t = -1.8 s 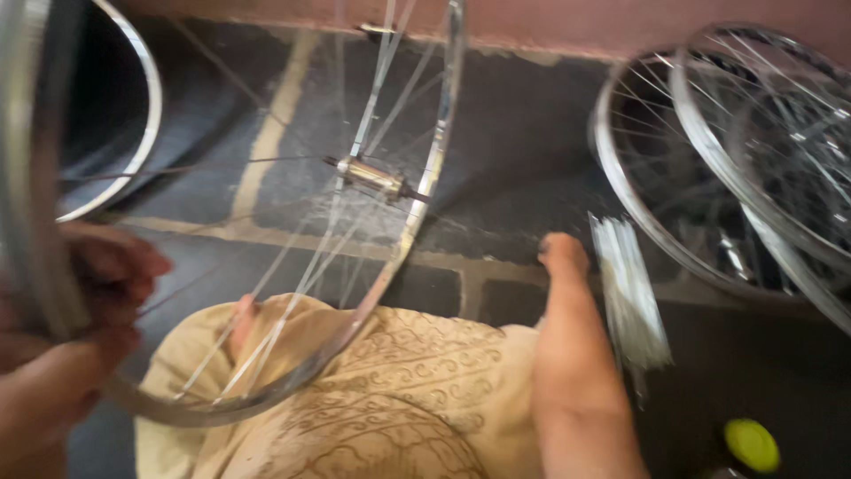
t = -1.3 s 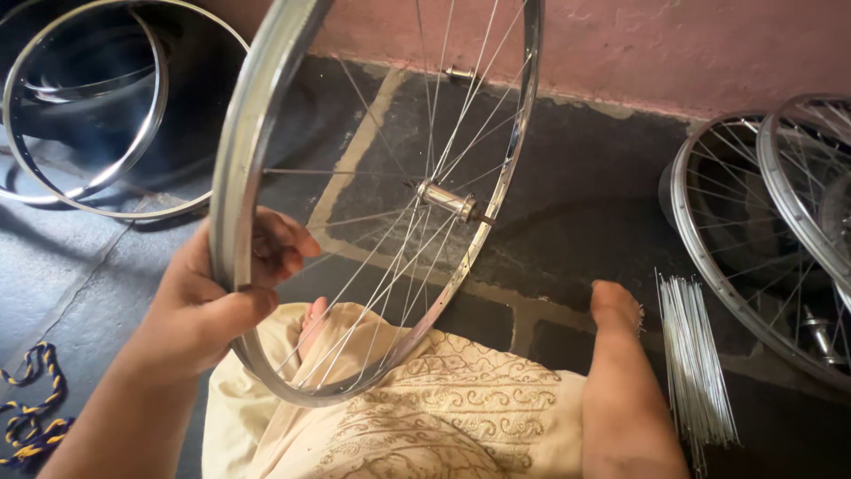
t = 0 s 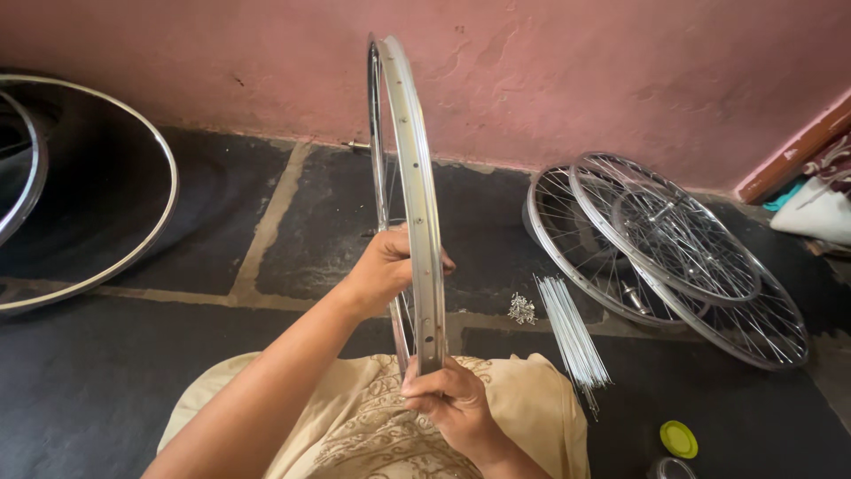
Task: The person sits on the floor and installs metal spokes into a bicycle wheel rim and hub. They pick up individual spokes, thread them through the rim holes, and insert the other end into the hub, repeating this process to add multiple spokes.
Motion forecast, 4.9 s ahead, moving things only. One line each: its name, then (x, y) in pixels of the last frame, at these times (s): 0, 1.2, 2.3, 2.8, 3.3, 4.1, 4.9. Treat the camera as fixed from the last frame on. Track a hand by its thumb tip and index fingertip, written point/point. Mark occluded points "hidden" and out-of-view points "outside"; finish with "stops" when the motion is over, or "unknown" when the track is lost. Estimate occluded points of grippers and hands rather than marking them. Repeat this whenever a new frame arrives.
partly laced bicycle wheel: (406, 220) (386, 230) (382, 231) (382, 227) (386, 229) (382, 229) (374, 229)
left hand: (439, 265)/(446, 266) (431, 274)/(439, 270) (433, 294)/(444, 288) (438, 291)/(455, 290) (438, 293)/(449, 295) (436, 307)/(444, 294) (434, 312)/(435, 300)
right hand: (405, 407)/(408, 394) (458, 299)/(462, 289) (448, 314)/(439, 297) (454, 312)/(445, 292) (448, 331)/(464, 294) (436, 314)/(444, 304) (448, 325)/(437, 308)

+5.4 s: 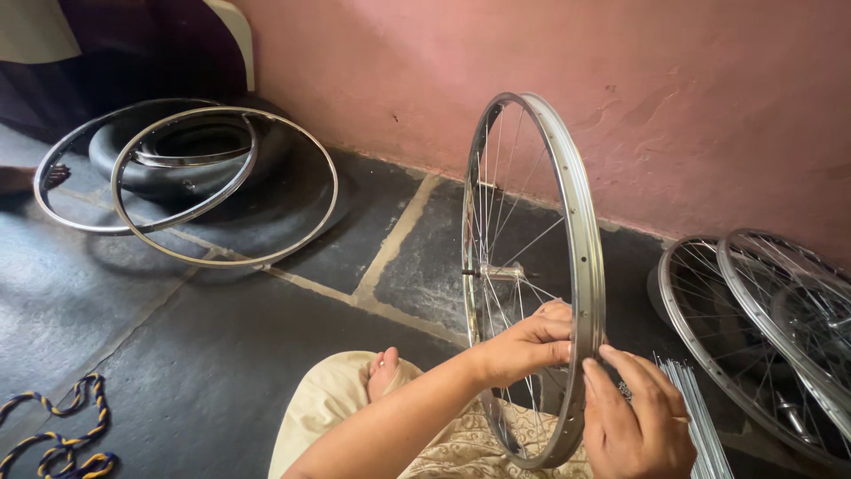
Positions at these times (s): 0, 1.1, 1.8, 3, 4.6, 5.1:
partly laced bicycle wheel: (525, 273) (530, 273) (533, 272) (539, 266) (490, 257) (492, 253)
left hand: (578, 356)/(599, 345) (566, 352)/(578, 348) (572, 354)/(583, 352) (574, 350)/(595, 344) (424, 365)/(417, 329) (434, 366)/(417, 331)
right hand: (590, 377)/(589, 362) (567, 414)/(586, 380) (569, 410)/(583, 379) (587, 362)/(595, 353) (467, 439)/(459, 422) unknown

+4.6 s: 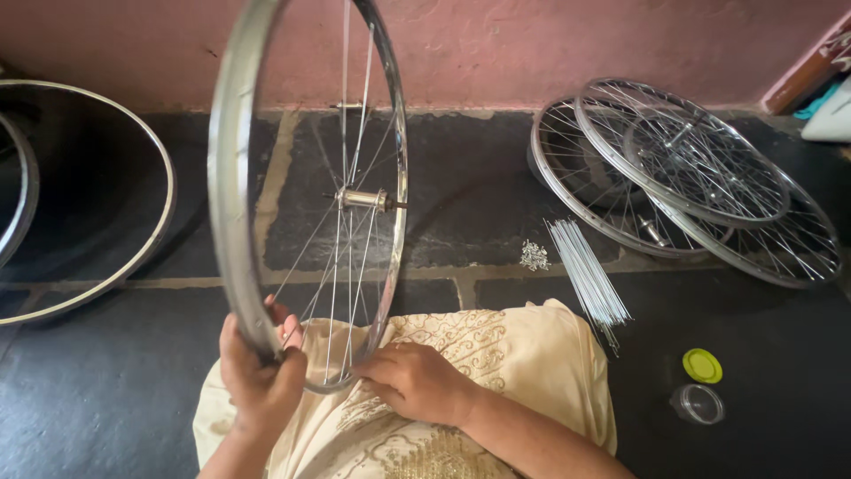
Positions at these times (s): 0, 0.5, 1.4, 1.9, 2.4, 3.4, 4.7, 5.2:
partly laced bicycle wheel: (326, 186) (332, 181) (354, 157) (367, 142) (361, 147) (355, 149) (362, 147) (372, 143)
thin metal spoke: hidden hidden hidden hidden hidden (496, 189) (485, 185) (476, 182)
left hand: (290, 335)/(263, 301) (309, 328)/(272, 300) (307, 300)/(279, 255) (299, 233)/(271, 172) (287, 245)/(258, 186) (269, 221)/(248, 156) (274, 222)/(254, 157) (288, 224)/(268, 156)

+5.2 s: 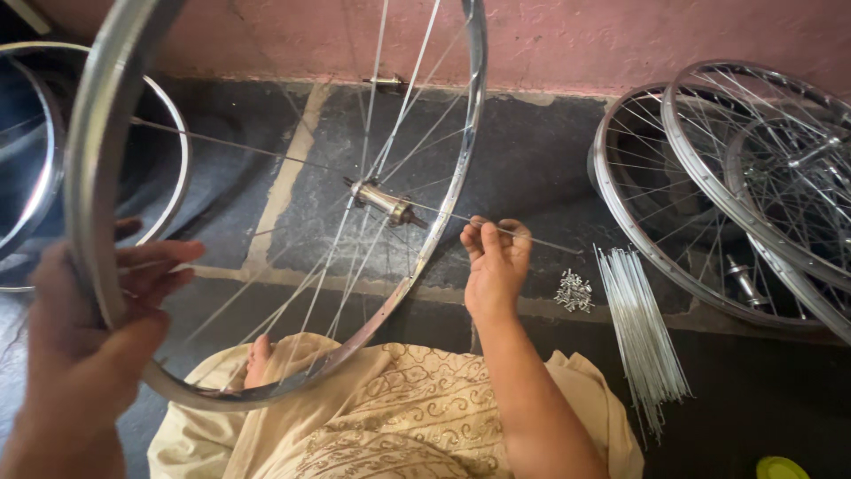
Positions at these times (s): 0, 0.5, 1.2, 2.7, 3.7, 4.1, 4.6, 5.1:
partly laced bicycle wheel: (312, 189) (321, 187) (329, 200) (313, 215) (316, 219) (304, 217) (312, 225) (306, 236)
thin metal spoke: (489, 226) (477, 214) (482, 224) (299, 210) (299, 189) (281, 183) (242, 272) hidden
left hand: (150, 325)/(122, 224) (166, 331)/(128, 243) (189, 345)/(154, 261) (215, 196)/(217, 194) (267, 126)/(241, 120) (181, 151)/(202, 141) (117, 364)/(176, 310) (166, 382)/(186, 301)
right hand: (488, 226)/(499, 221) (470, 208)/(472, 207) (498, 225)/(500, 221) (418, 236)/(413, 208) (404, 246)/(406, 211) (405, 243)/(405, 209) (409, 247)/(411, 211) (571, 257)/(582, 230)

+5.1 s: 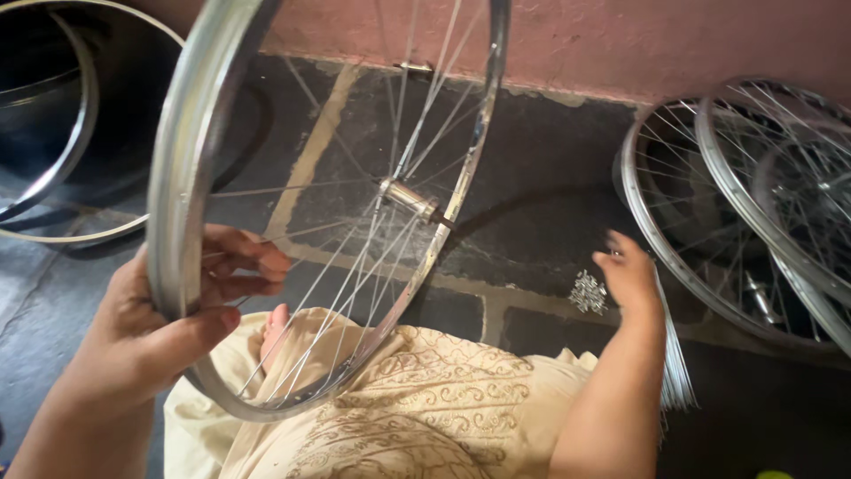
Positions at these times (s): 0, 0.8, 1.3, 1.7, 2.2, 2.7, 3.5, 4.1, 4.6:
partly laced bicycle wheel: (359, 193) (372, 187) (350, 180) (321, 216) (346, 239) (346, 245) (320, 251) (315, 249) (268, 263)
small metal spoke nipple: hidden hidden (610, 239) hidden hidden hidden (335, 438) (287, 412) (262, 406)
left hand: (220, 315)/(242, 242) (217, 322)/(243, 258) (243, 312)/(269, 250) (340, 336)/(344, 275) (358, 352)/(373, 338) (358, 366)/(377, 357) (364, 337)/(390, 333) (355, 337)/(381, 331) (356, 330)/(380, 317)
right hand: (594, 255)/(608, 229) (578, 271)/(583, 264) (597, 236)/(603, 236) outside outside outside (358, 438)/(340, 438) (303, 419)/(286, 417) (284, 421)/(255, 412)

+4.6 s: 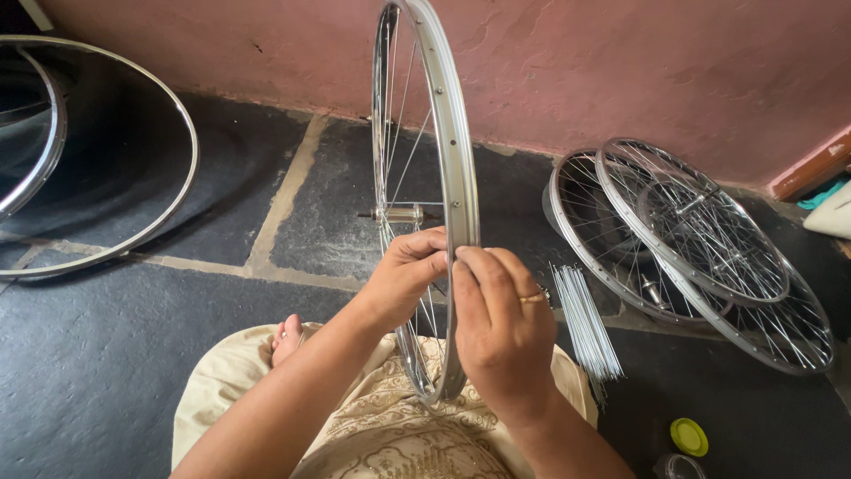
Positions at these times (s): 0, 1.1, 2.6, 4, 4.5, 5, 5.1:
small metal spoke nipple: (456, 258) (456, 273) (451, 275) stops
left hand: (451, 259)/(462, 252) (450, 261)/(465, 264) (448, 263)/(467, 270) (445, 269)/(459, 251) (449, 257)/(480, 254) (437, 231)/(434, 220) (439, 227)/(438, 216)
right hand: (461, 270)/(460, 255) (447, 331)/(475, 296) (428, 354)/(469, 315) (428, 354)/(467, 316) stops

